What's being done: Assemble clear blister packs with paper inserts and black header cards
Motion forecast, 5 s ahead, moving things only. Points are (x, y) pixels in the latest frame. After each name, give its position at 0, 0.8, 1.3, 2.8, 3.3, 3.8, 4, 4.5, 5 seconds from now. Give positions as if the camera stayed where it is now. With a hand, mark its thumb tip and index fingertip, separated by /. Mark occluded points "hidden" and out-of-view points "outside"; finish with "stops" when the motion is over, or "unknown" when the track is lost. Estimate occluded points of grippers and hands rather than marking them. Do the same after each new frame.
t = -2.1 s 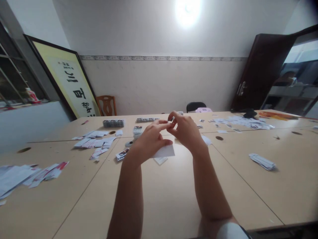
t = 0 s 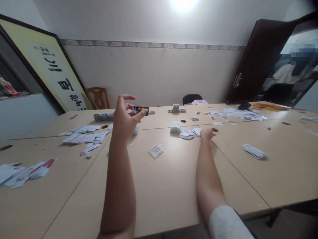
black printed label: (140, 111) (156, 118) (154, 111) (152, 111) (164, 113) (167, 104) (168, 99) (185, 106) (187, 107)
clear plastic case: (156, 151) (156, 151) (156, 151) (156, 151) (157, 152) (158, 130) (164, 121) (173, 122) (173, 121)
left hand: (149, 111)/(137, 99) (157, 120)/(154, 105) (152, 107)/(151, 108) (141, 109)/(140, 107) (163, 146)/(160, 144) (162, 131)/(159, 126) (167, 125)/(161, 117) (173, 127)/(179, 128) (170, 125)/(174, 127)
right hand: (201, 125)/(205, 125) (157, 116)/(156, 114) (157, 108)/(156, 109) (159, 108)/(155, 112) (165, 111)/(166, 112) (165, 103)/(168, 103) (171, 96)/(174, 97) (188, 102)/(188, 104) (186, 103)/(190, 104)

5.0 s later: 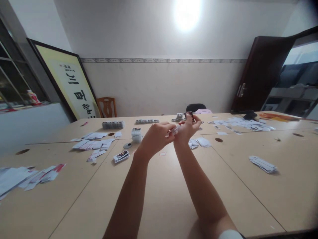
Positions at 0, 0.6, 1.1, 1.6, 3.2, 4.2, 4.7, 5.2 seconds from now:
black printed label: (190, 116) (176, 111) (174, 109) (176, 111) (184, 113) (175, 117) (171, 120) (173, 124)
clear plastic case: (175, 130) (163, 121) (160, 121) (162, 127) (178, 129) (164, 124) (162, 129) (163, 132)
left hand: (173, 133)/(177, 135) (164, 123)/(167, 125) (163, 122)/(167, 118) (152, 115)/(155, 112) (180, 132)/(183, 131) (170, 122)/(166, 115) (169, 119)/(170, 118) (166, 119)/(168, 120)
right hand: (188, 113)/(192, 114) (166, 115)/(180, 110) (169, 115)/(177, 109) (176, 122)/(178, 113) (188, 114)/(184, 115) (174, 111)/(178, 114) (170, 118)/(174, 120) (172, 124)/(176, 125)

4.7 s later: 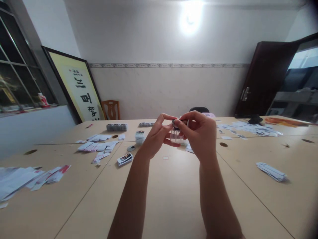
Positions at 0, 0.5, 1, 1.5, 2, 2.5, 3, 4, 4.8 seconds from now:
black printed label: (178, 123) (181, 128) (182, 130) stops
clear plastic case: (176, 133) (179, 136) stops
left hand: (176, 123)/(176, 122) (174, 123)/(175, 124) (175, 126)/(177, 125) (174, 125)/(177, 125) (176, 126)/(176, 125) (177, 126)/(177, 125) (176, 125)/(175, 126) (181, 129)/(177, 125) (183, 132)/(178, 125)
right hand: (177, 122)/(180, 124) (180, 127)/(183, 128) (182, 129)/(186, 131) (182, 128)/(186, 130) (184, 129)/(186, 130) (183, 129)/(186, 132) (183, 129)/(186, 132) (184, 129)/(187, 131) (184, 127)/(187, 128)

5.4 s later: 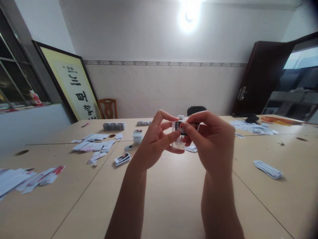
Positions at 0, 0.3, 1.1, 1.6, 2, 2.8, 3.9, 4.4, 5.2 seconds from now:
black printed label: (184, 127) (183, 128) (177, 124) (177, 121) (178, 122) (179, 123) (176, 121) (176, 121) (165, 116)
clear plastic case: (180, 137) (179, 138) (173, 133) (175, 131) (176, 131) (179, 134) (176, 130) (176, 130) (165, 122)
left hand: (184, 131)/(175, 125) (180, 126)/(174, 124) (174, 120)/(168, 121) (170, 119)/(163, 119) (170, 120)/(164, 121) (169, 122)/(165, 122) (169, 123)/(164, 118) (171, 131)/(164, 119) (165, 122)/(157, 114)
right hand: (184, 125)/(187, 127) (182, 124)/(185, 127) (180, 124)/(178, 120) (186, 120)/(190, 122) (189, 118)/(191, 122) (190, 118)/(198, 121) (188, 122)/(187, 114) (190, 130)/(186, 113) (179, 121)/(180, 109)

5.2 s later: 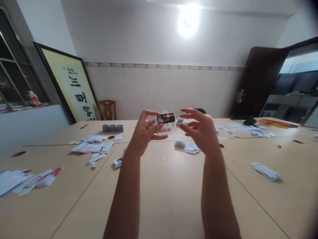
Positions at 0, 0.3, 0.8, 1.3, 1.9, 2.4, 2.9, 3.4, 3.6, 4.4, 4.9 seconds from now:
black printed label: (165, 118) (150, 123) (136, 130) (139, 130) stops
clear plastic case: (165, 124) (149, 128) (136, 132) (138, 131) stops
clear plastic case: (180, 141) (180, 141) (180, 141) (180, 141) (180, 141) (182, 139) (181, 140) (180, 139) (179, 136) (163, 157) (163, 157)
stack of black labels: (118, 163) (118, 163) (118, 163) (118, 163) (118, 163) (118, 163) (127, 160) stops
left hand: (166, 124)/(158, 116) (148, 126)/(145, 121) (131, 126)/(130, 127) (136, 129)/(132, 129) (129, 141)/(126, 140) unknown
right hand: (179, 124)/(180, 111) (174, 131)/(176, 124) (174, 141)/(174, 133) (176, 140)/(176, 133) (181, 137)/(182, 132) (181, 139)/(183, 136) (180, 139)/(182, 138) (181, 138)/(183, 136) (182, 134)/(182, 134) (166, 152)/(163, 145) (165, 149)/(162, 144)

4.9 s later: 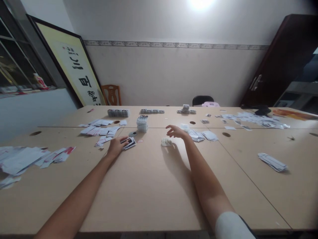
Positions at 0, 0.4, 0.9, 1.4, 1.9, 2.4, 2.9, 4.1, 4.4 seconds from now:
black label with white backing: (127, 141) (125, 140) (135, 124) (159, 122) (164, 116) (167, 116) (167, 119) (160, 114) (158, 114)
left hand: (128, 142)/(129, 138) (128, 142)/(128, 138) (139, 121)/(136, 113) (165, 119)/(165, 100) (160, 112)/(161, 110) (175, 121)/(172, 122) (165, 116)/(164, 120) (152, 108)/(149, 111) (147, 106)/(144, 108)
right hand: (168, 135)/(166, 130) (168, 136)/(166, 131) (166, 125)/(164, 123) (167, 122)/(169, 126) (170, 116)/(175, 121) (168, 119)/(171, 123) (168, 118)/(171, 123) stops

